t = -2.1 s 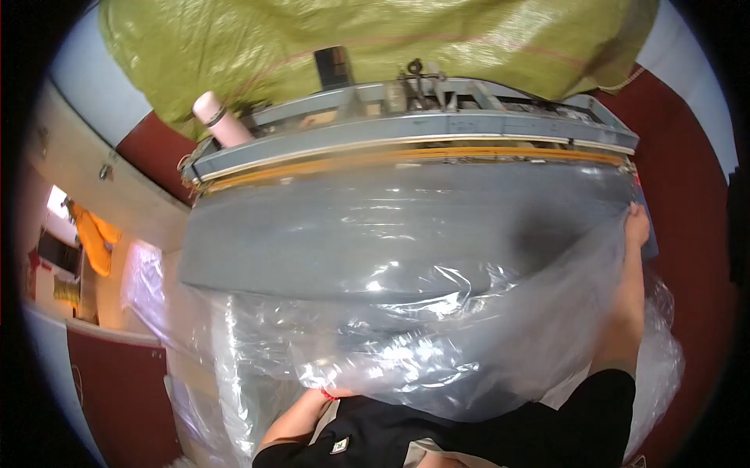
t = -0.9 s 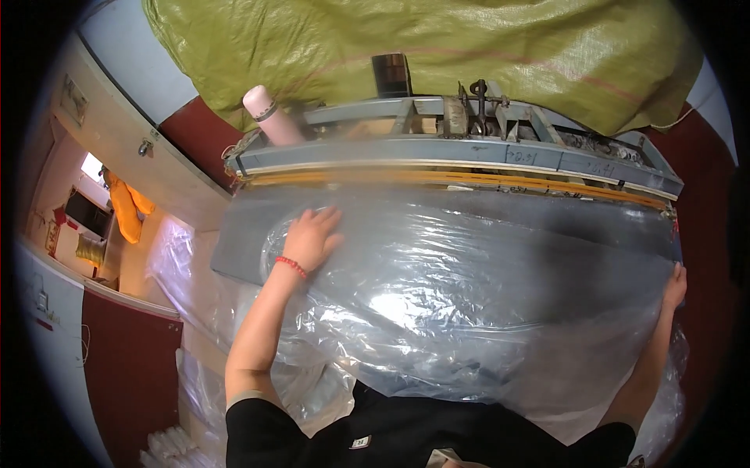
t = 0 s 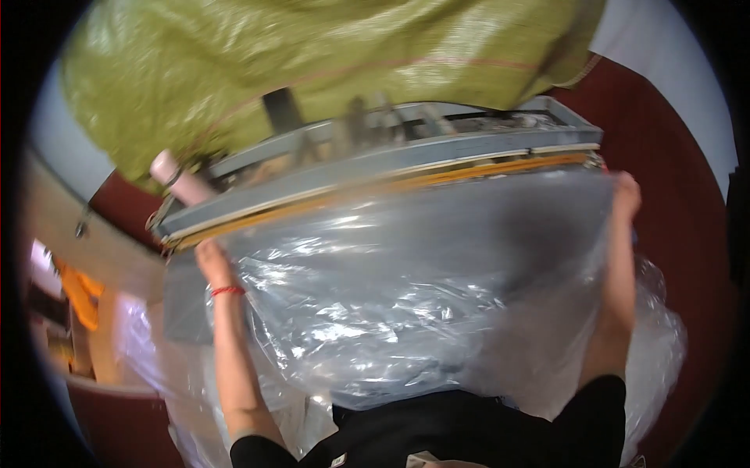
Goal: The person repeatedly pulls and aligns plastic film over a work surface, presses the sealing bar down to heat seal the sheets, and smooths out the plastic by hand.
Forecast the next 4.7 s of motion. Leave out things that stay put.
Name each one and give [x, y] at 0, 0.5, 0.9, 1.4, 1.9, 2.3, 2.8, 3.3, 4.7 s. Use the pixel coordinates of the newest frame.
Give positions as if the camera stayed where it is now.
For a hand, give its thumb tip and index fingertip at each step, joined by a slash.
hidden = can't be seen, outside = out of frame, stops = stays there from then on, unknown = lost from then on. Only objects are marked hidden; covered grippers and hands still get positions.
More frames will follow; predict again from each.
clear plastic film: [416, 292] [415, 276] [416, 283] [387, 314] [356, 354] [412, 338] [408, 357] [446, 319] [395, 384]
gray metal sealing bar: [375, 166] [392, 173] [392, 189] [363, 160] stops
left hand: [211, 240]/[216, 240] [202, 235]/[205, 244] [194, 243]/[195, 245] [211, 268]/[210, 267] [215, 336]/[213, 326] [261, 395]/[265, 390] [171, 281]/[149, 273] [158, 273]/[141, 276] [160, 396]/[147, 375]
right hand: [623, 176]/[620, 178] [568, 155]/[570, 160] [578, 156]/[578, 158] [628, 171]/[634, 167] [292, 274]/[298, 266] [624, 210]/[626, 212] [631, 212]/[634, 220] [623, 209]/[628, 215] [621, 209]/[626, 212]

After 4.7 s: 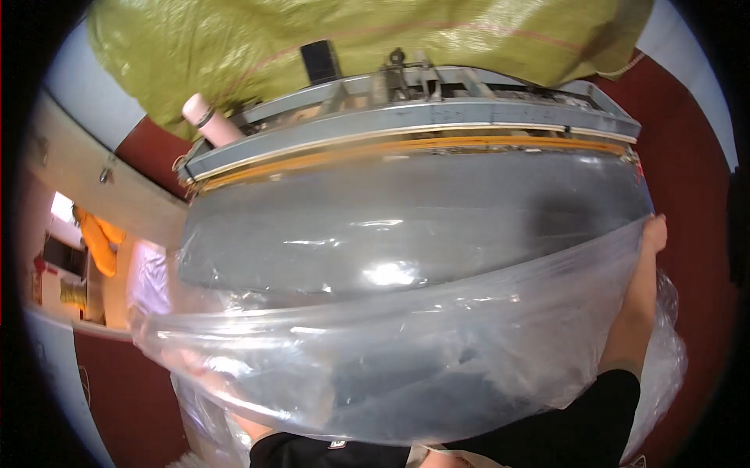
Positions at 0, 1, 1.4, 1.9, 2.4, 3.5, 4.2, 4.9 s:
clear plastic film: [404, 339] [415, 298] [422, 298] [435, 255] [431, 240] [363, 302] [443, 291] [445, 318]
gray metal sealing bar: [404, 119] [404, 119] [404, 119] [404, 119] [424, 142] [380, 121] stops
left hand: [166, 325]/[157, 303] [292, 241]/[288, 214] [289, 215]/[284, 212] [226, 194]/[229, 197] [223, 183]/[223, 188] [227, 243]/[225, 239] [332, 322]/[328, 316] [273, 338]/[281, 330]
right hand: [654, 215]/[658, 220] [662, 216]/[664, 223] [696, 243]/[692, 237] [632, 164]/[634, 168] [616, 149]/[619, 155] [325, 216]/[318, 186] [633, 186]/[630, 191] [685, 218]/[682, 220]

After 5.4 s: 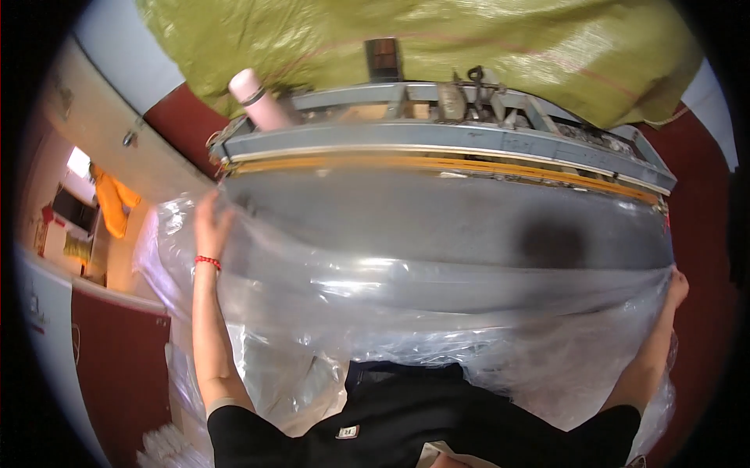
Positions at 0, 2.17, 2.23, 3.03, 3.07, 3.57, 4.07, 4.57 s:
clear plastic film: [434, 304] [449, 317] [447, 315] [438, 305] [437, 306] [450, 308] [462, 309] [469, 268]
gray metal sealing bar: [445, 138] [445, 138] [445, 138] [445, 138] [445, 138] [445, 138] [445, 138] [475, 154]
left hand: [218, 214]/[205, 201] [226, 323]/[274, 290] [204, 316]/[251, 278] [297, 261]/[290, 240] [308, 252]/[303, 225] [326, 229]/[320, 226] [309, 210]/[304, 208] [248, 171]/[249, 178]
right hand: [675, 267]/[674, 272] [669, 261]/[671, 264] [669, 260]/[671, 264] [671, 261]/[673, 265] [671, 261]/[673, 265] [678, 263]/[676, 265] [698, 277]/[691, 273] [643, 195]/[641, 199]

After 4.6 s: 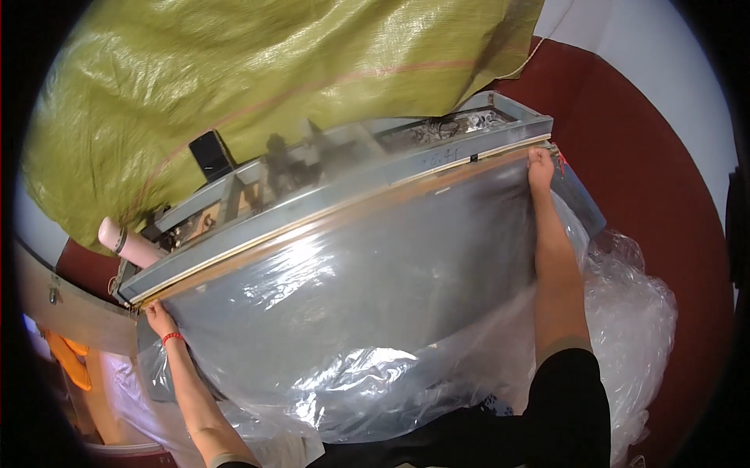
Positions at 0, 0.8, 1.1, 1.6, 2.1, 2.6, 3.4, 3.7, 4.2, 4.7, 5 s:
clear plastic film: [369, 316] [363, 316] [379, 345] [351, 413] [327, 419] [329, 378] [367, 348] [445, 330] [463, 368] [359, 395] [351, 385]
gray metal sealing bar: [336, 200] [336, 203] [318, 181] stops
left hand: [154, 298]/[158, 304] [157, 312]/[163, 327] [207, 318]/[217, 324] [247, 361]/[237, 357] [248, 346]/[240, 355] [182, 418]/[178, 409] [149, 333]/[148, 337] [430, 319]/[437, 302] outside [235, 446]/[237, 427] [157, 419]/[161, 415]
right hand: [531, 151]/[531, 155] [541, 157]/[544, 153] [628, 191]/[636, 191] [282, 348]/[257, 326] [257, 342]/[261, 346] [537, 174]/[533, 171] [587, 192]/[590, 190] [582, 191]/[586, 195] stops

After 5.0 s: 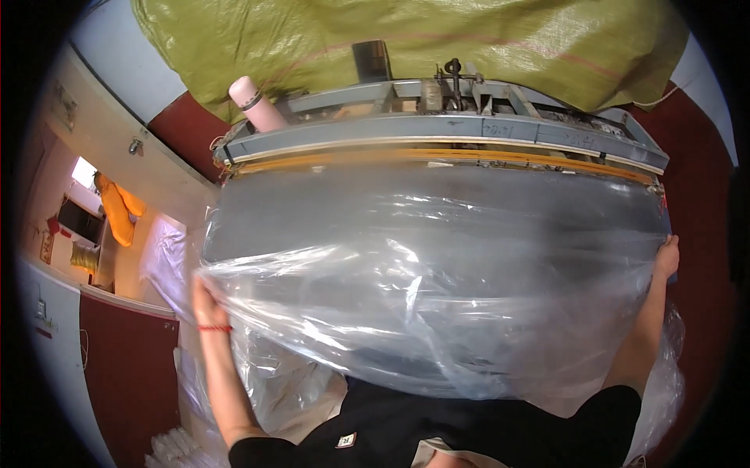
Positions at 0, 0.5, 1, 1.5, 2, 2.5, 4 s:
clear plastic film: [428, 304] [429, 279] [440, 288] [453, 294] [465, 277] [474, 245] [426, 292]
gray metal sealing bar: [439, 126] [439, 126] [439, 126] [439, 126] [439, 126] [462, 151] [436, 128]
left hand: [199, 276]/[206, 273] [318, 259]/[326, 214] [338, 232]/[337, 209] [339, 200]/[331, 192] [302, 174]/[302, 175] [277, 162]/[279, 170] [265, 273]/[267, 262]
right hand: [670, 235]/[671, 240] [672, 237]/[672, 244] [670, 234]/[671, 241] [707, 280]/[705, 273] [696, 246]/[691, 243] [639, 178]/[638, 183] [642, 237]/[644, 243]

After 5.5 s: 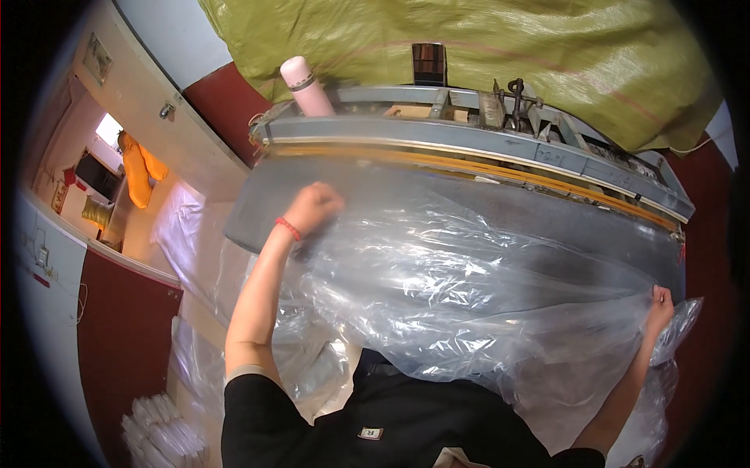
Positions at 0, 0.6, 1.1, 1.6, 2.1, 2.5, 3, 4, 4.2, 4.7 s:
clear plastic film: [463, 298] [472, 292] [477, 280] [477, 269] [476, 279] [466, 310] [457, 331] [422, 288] [433, 280] [456, 279]
gray metal sealing bar: [483, 140] [483, 140] [483, 140] [492, 158] [486, 143] stops
left hand: [341, 205]/[340, 201] [373, 174]/[368, 171] [319, 154]/[321, 159] [317, 150]/[317, 155] [317, 170]/[310, 168] [382, 206]/[397, 206] [431, 265]/[446, 241] [192, 236]/[191, 226] [222, 184]/[211, 188] [256, 195]/[248, 193]
right hand: [659, 286]/[659, 292] [660, 286]/[659, 292] [650, 228]/[648, 232] [651, 217]/[651, 221] [660, 245]/[658, 255] [665, 324]/[665, 324] [444, 233]/[440, 225] [656, 233]/[649, 236] [670, 257]/[665, 257] [680, 290]/[679, 293]

